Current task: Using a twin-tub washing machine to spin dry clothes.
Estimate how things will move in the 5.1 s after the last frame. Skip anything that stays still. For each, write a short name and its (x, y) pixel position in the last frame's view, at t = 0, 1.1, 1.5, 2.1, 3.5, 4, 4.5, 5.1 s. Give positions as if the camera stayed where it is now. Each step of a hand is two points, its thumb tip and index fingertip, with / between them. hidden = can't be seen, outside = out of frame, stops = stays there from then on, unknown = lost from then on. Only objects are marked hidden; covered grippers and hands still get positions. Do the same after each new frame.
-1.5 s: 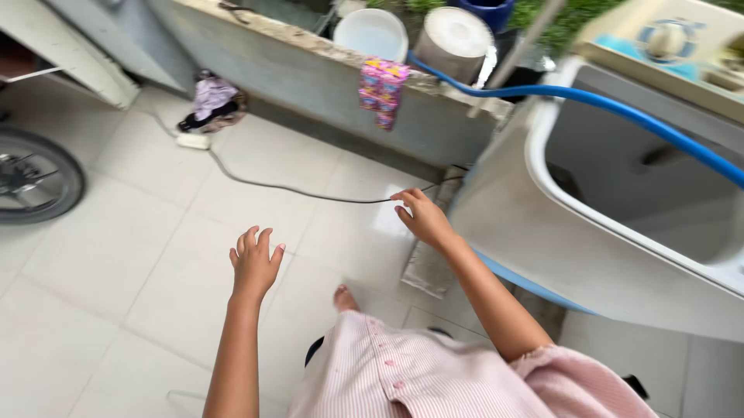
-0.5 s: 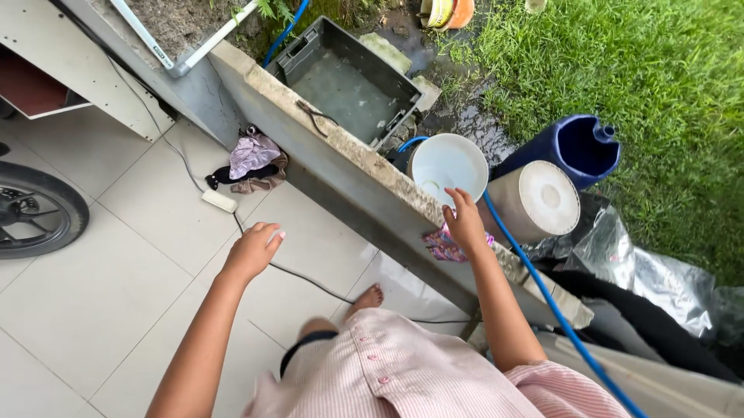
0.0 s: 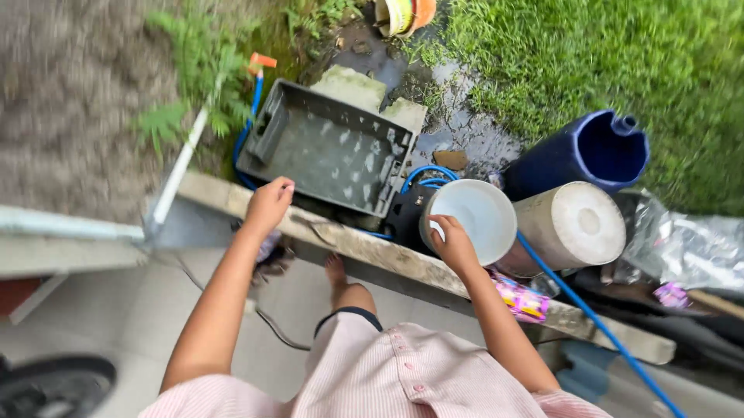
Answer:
blue water hose: (616, 343) (616, 343) (616, 343) (616, 343) (743, 394) outside outside outside
orange tap handle: (264, 60) (278, 108) (270, 63) hidden hidden hidden hidden hidden
left hand: (293, 188)/(292, 186) (276, 111)/(284, 107) (306, 120)/(312, 113) (460, 256)/(464, 254) outside outside outside outside
right hand: (431, 230)/(428, 218) (411, 187)/(418, 168) (404, 201)/(411, 188) (417, 378)/(430, 377) outside outside outside outside

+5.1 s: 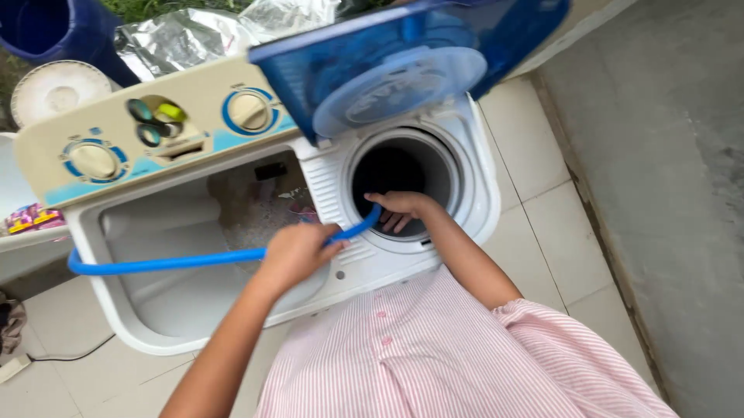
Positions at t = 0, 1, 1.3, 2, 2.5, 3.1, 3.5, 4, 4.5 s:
blue water hose: (209, 260) (226, 291) (227, 293) (220, 293) (224, 299) (222, 302) (227, 301) (240, 304) (229, 305)
left hand: (345, 248)/(336, 240) (364, 290)/(372, 267) (364, 289)/(364, 275) (361, 287)/(360, 275) (355, 314)/(356, 300) (349, 315)/(349, 300) (350, 315)/(346, 302) (344, 315)/(341, 304) (346, 311)/(343, 297)
right hand: (368, 198)/(377, 209) (417, 200)/(418, 195) (418, 200)/(422, 195) (416, 203)/(418, 198) (393, 197)/(395, 185) (391, 190)/(399, 187) (396, 200)/(408, 203) (405, 196)/(416, 196) (411, 210)/(422, 205)

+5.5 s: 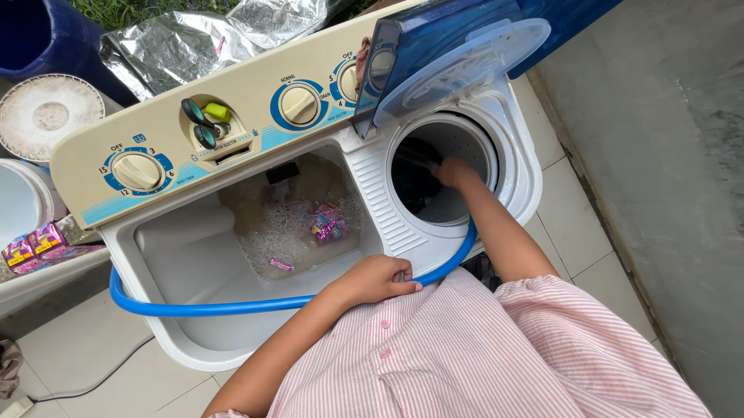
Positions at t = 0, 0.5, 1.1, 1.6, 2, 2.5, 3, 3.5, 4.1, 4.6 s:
blue water hose: (262, 305) (256, 306) (244, 308) (267, 312) (262, 301) (248, 301) (248, 307) (258, 298) (253, 319) (250, 312)
left hand: (420, 292)/(403, 285) (418, 300)/(401, 297) (397, 327)/(393, 308) (418, 312)/(415, 295) (412, 236)/(410, 218) (405, 183)/(401, 149) (400, 181)/(397, 143) (446, 239)/(439, 225) (422, 215)/(418, 208) (402, 197)/(396, 198)
right hand: (432, 169)/(444, 172) (450, 161)/(465, 162) (457, 170)/(468, 174) (430, 169)/(443, 168) (442, 160)/(454, 163) (453, 149)/(459, 158) (418, 178)/(428, 178) (444, 184)/(446, 181) (452, 227)/(451, 228) (397, 206)/(391, 205)

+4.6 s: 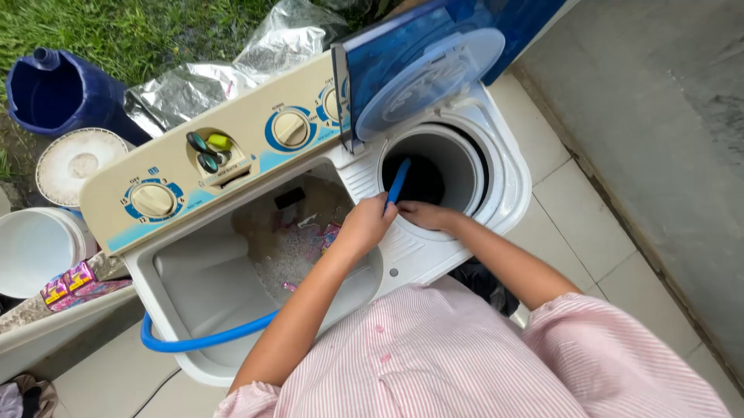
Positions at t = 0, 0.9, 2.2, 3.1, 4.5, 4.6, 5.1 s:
left hand: (393, 207)/(388, 209) (381, 201)/(379, 195) (383, 210)/(381, 206) (381, 213)/(380, 210) (374, 210)/(372, 213) (374, 212)/(373, 213) (376, 218)/(375, 214)
right hand: (395, 218)/(390, 218) (419, 132)/(417, 136) (395, 175)/(393, 175) (418, 133)/(411, 140) (387, 181)/(382, 180) (403, 151)/(399, 152) (403, 157)/(401, 154)

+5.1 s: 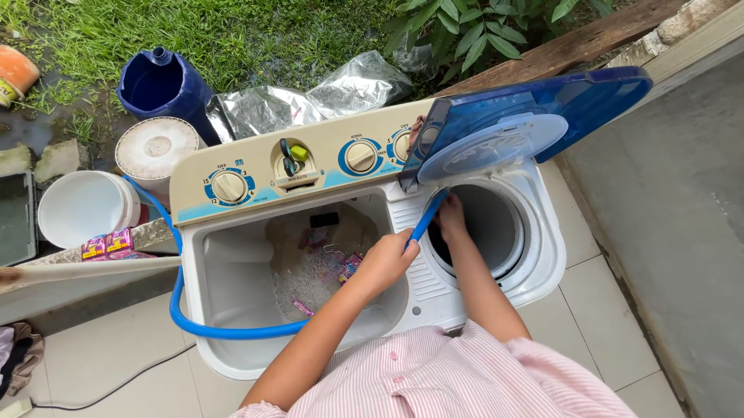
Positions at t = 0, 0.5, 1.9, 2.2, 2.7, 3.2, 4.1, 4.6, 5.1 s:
right hand: (440, 195)/(437, 193) (438, 195)/(436, 193) (450, 200)/(446, 198) (452, 186)/(454, 185) (440, 194)/(435, 192) (435, 197)/(434, 194) (446, 215)/(444, 213) (462, 198)/(459, 196) (476, 187)/(469, 186)

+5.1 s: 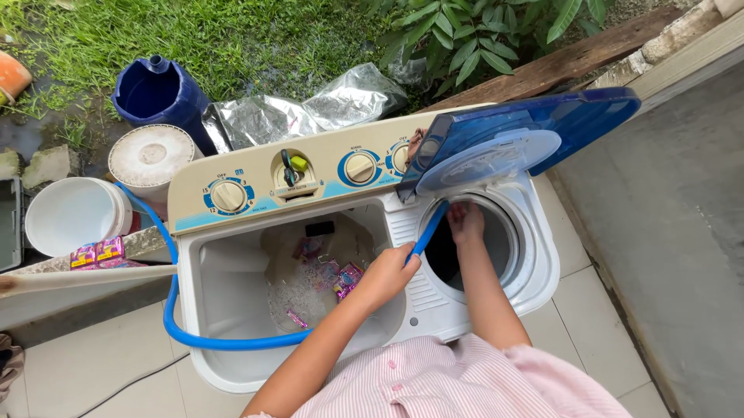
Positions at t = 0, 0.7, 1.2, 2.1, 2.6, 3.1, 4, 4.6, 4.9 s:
blue water hose: (281, 340) (286, 346) (283, 349) (271, 356) (270, 357) (272, 354) (274, 353) stops
left hand: (417, 259)/(415, 256) (423, 263)/(422, 260) (421, 266)/(419, 265) (423, 276)/(422, 275) (418, 273)/(415, 273) (416, 271)/(414, 271) (411, 271)/(411, 267) stops
right hand: (472, 200)/(466, 199) (442, 236)/(440, 232) (443, 225)/(440, 225) (454, 206)/(445, 209) (443, 218)/(438, 216) (434, 228)/(428, 226) (477, 207)/(469, 207) (469, 199)/(465, 201) (430, 224)/(425, 226)

